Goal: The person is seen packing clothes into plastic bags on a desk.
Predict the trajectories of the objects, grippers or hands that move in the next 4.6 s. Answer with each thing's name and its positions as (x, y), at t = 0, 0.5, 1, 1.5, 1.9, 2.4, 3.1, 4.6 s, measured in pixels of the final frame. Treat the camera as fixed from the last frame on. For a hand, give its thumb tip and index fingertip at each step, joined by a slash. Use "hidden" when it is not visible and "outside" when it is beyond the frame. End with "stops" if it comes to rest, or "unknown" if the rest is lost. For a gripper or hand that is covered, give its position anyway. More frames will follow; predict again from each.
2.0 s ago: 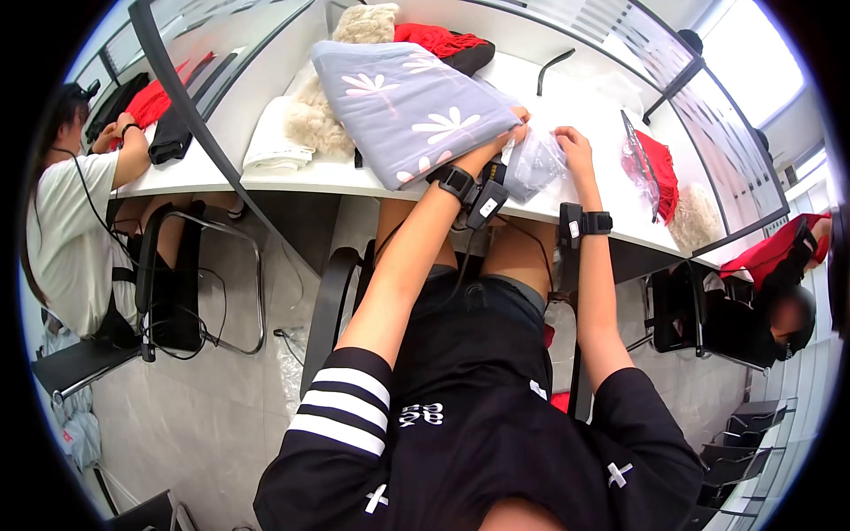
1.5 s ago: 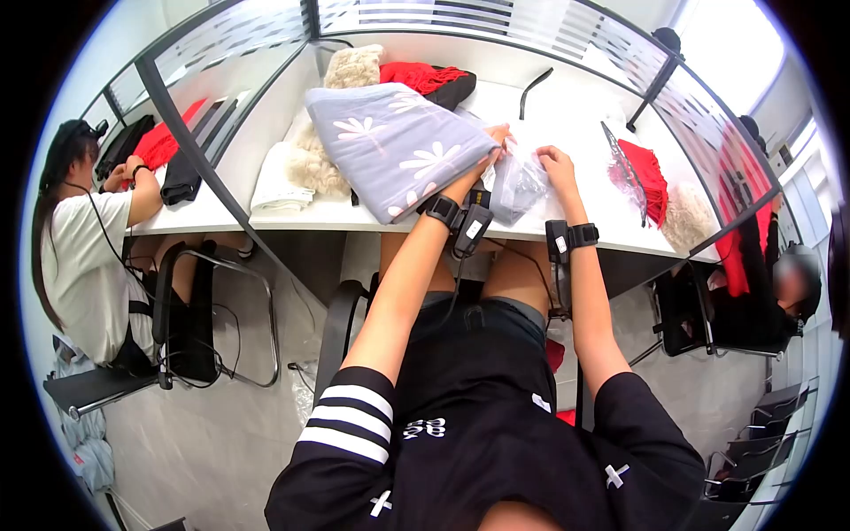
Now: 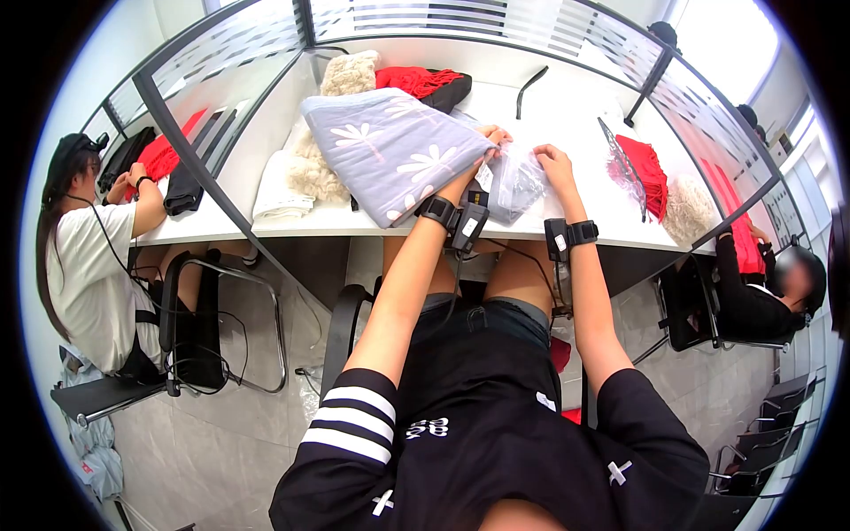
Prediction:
left hand: (502, 130)/(510, 137) (503, 136)/(500, 144) (501, 143)/(500, 152) (502, 140)/(500, 148) (502, 140)/(501, 146) (504, 142)/(498, 154) (501, 141)/(496, 151) (514, 138)/(518, 137)

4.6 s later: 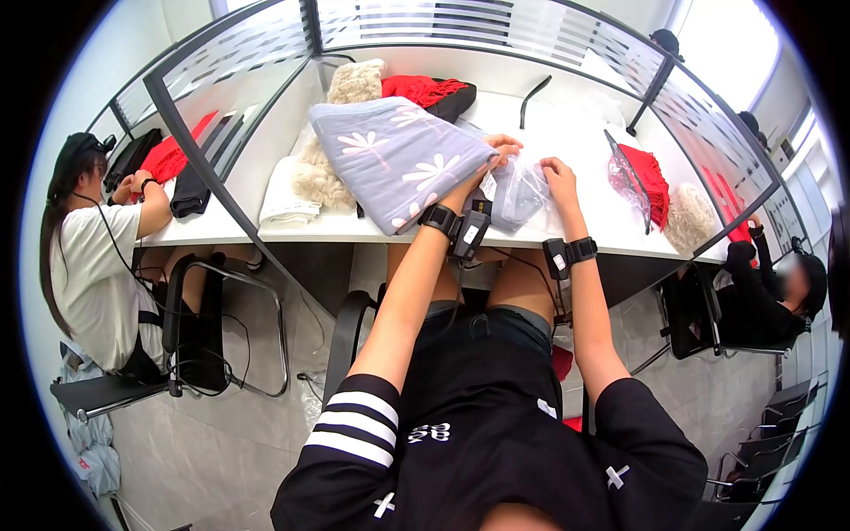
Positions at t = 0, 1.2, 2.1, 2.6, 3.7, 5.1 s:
left hand: (517, 148)/(521, 146) (521, 155)/(521, 150) (518, 154)/(518, 150) (508, 156)/(513, 155) (509, 157)/(513, 160) (512, 159)/(508, 167)

